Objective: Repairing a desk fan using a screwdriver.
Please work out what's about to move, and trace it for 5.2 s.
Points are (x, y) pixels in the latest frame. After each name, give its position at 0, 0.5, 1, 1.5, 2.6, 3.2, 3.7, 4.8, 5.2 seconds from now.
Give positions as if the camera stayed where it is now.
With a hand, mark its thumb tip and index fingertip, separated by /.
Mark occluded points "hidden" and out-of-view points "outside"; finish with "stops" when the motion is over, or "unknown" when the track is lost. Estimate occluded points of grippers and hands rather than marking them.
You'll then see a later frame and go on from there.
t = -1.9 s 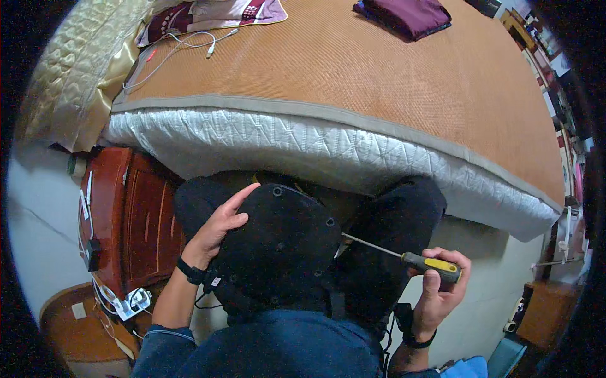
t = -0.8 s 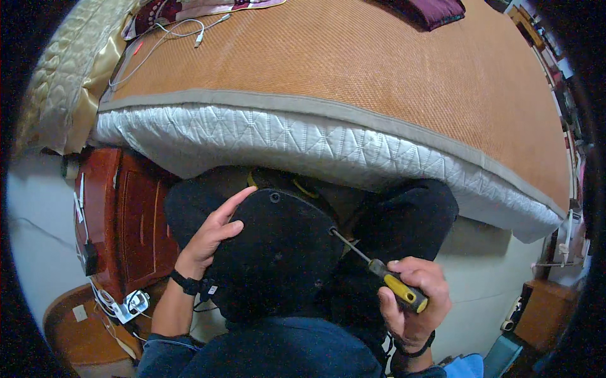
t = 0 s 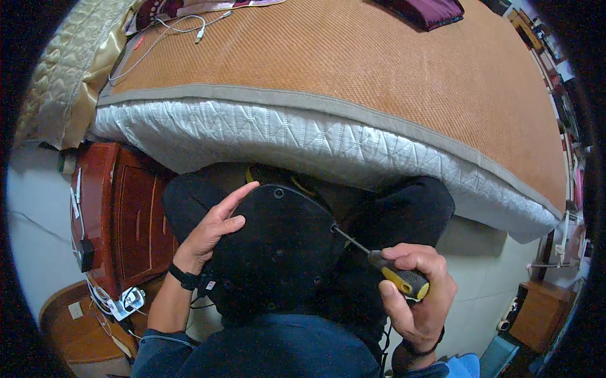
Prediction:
black and yellow screwdriver: (385, 265) (387, 258) (374, 266) (375, 260) (385, 250) (390, 252) (396, 249) (387, 247) (385, 254)
left hand: (247, 221)/(256, 186) (250, 222)/(261, 187) (256, 223)/(267, 184) (253, 223)/(265, 182) (256, 221)/(266, 181) (255, 223)/(267, 185) (259, 221)/(271, 180) (256, 223)/(269, 183) (256, 222)/(267, 185)
right hand: (379, 282)/(400, 262) (388, 275)/(410, 256) (374, 286)/(388, 264) (373, 279)/(394, 258) (386, 260)/(413, 241) (398, 265)/(417, 243) (408, 261)/(427, 236) (399, 262)/(409, 238) (396, 264)/(403, 241)

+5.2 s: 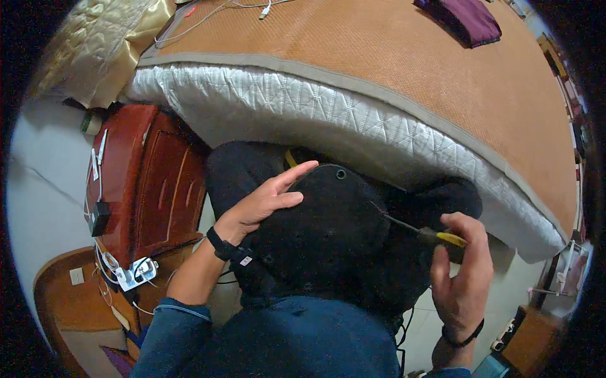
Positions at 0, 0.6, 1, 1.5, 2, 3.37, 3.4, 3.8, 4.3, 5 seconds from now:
desk fan with black base: (329, 229) (327, 232) (326, 232) (326, 231) (324, 231) (319, 221) stops
right hand: (437, 248)/(450, 223) (438, 255)/(453, 224) (433, 250)/(459, 219) (435, 251)/(460, 219) (433, 248)/(467, 208) (448, 247)/(464, 213) (449, 245)/(463, 212) (439, 244)/(456, 213) (445, 249)/(451, 230) (433, 251)/(459, 219)

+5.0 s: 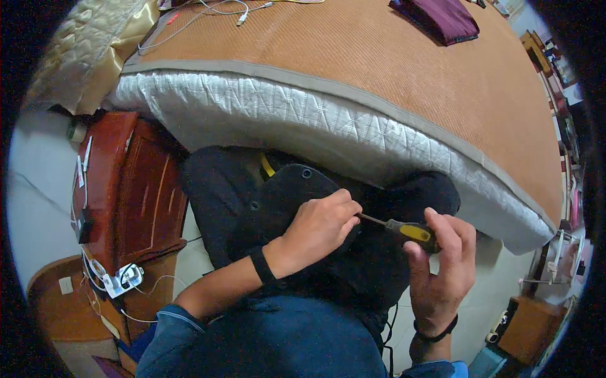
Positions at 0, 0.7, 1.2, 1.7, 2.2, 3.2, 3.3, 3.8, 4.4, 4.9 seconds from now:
black and yellow screwdriver: (400, 228) (399, 228) (400, 226) (402, 230) (407, 225) (416, 216) (417, 216) (409, 223) (414, 229) (406, 228)
left hand: (356, 220)/(357, 212) (352, 221)/(355, 212) (352, 222)/(356, 212) (354, 226)/(358, 212) (348, 231)/(351, 213) (262, 219)/(265, 191) (261, 220)/(265, 191) (255, 224)/(257, 192) (249, 222)/(251, 192) (253, 220)/(251, 190)
right hand: (408, 244)/(431, 210) (412, 242)/(428, 210) (418, 245)/(434, 209) (413, 249)/(430, 213) (432, 244)/(445, 209) (437, 230)/(460, 192) (438, 230)/(461, 193) (414, 241)/(445, 209) (415, 249)/(449, 220) (406, 246)/(438, 221)

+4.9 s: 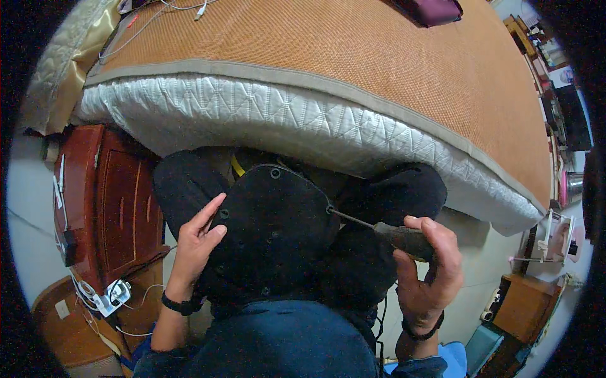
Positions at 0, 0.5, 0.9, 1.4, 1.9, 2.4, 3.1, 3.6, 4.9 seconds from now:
black and yellow screwdriver: (388, 232) (386, 231) (387, 232) (389, 232) (387, 232) (387, 232) (390, 232) (375, 240) (391, 227)
right hand: (389, 250)/(423, 226) (387, 250)/(421, 223) (388, 252)/(420, 225) (390, 251)/(422, 228) (390, 251)/(420, 226) (390, 252)/(423, 229) (392, 251)/(422, 228) (381, 259)/(398, 240) (391, 241)/(422, 214)

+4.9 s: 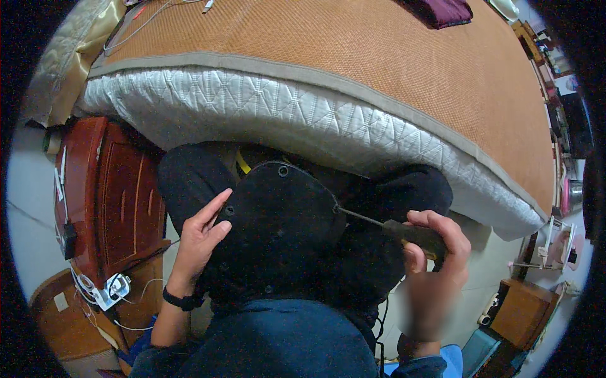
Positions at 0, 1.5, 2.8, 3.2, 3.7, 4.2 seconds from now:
black and yellow screwdriver: (398, 229) (401, 244) (409, 227) (410, 225) (415, 228) (408, 266)
small metal screw: hidden (293, 213) hidden (276, 32) stops
left hand: (229, 226)/(227, 192) (260, 252)/(256, 209) (272, 45)/(268, 39) (269, 50)/(266, 37) (252, 122)/(253, 113) (256, 248)/(263, 233)
right hand: (397, 243)/(429, 217) (447, 274)/(465, 229) (441, 229)/(442, 215) (440, 228)/(441, 215) (448, 231)/(449, 218) (439, 275)/(446, 254)

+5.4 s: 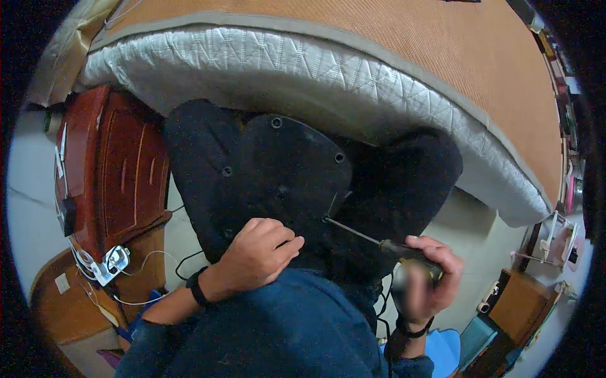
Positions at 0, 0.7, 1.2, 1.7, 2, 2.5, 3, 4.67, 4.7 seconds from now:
black and yellow screwdriver: (395, 249) (359, 257) (366, 257) (365, 255) (369, 255) (359, 261) (355, 261) (375, 246) (375, 247)
left hand: (294, 257)/(301, 244) (302, 266)/(311, 253) (306, 265)/(311, 254) (331, 237)/(340, 223) (329, 232)/(340, 222) (328, 233)/(337, 223) (326, 232)/(332, 220) stops
right hand: (401, 266)/(429, 252) (359, 287)/(370, 279) (356, 281)/(377, 254) (348, 283)/(379, 247) (358, 277)/(384, 249) (364, 284)/(379, 257) (345, 301)/(369, 261) (381, 269)/(398, 247) (381, 269)/(395, 248)

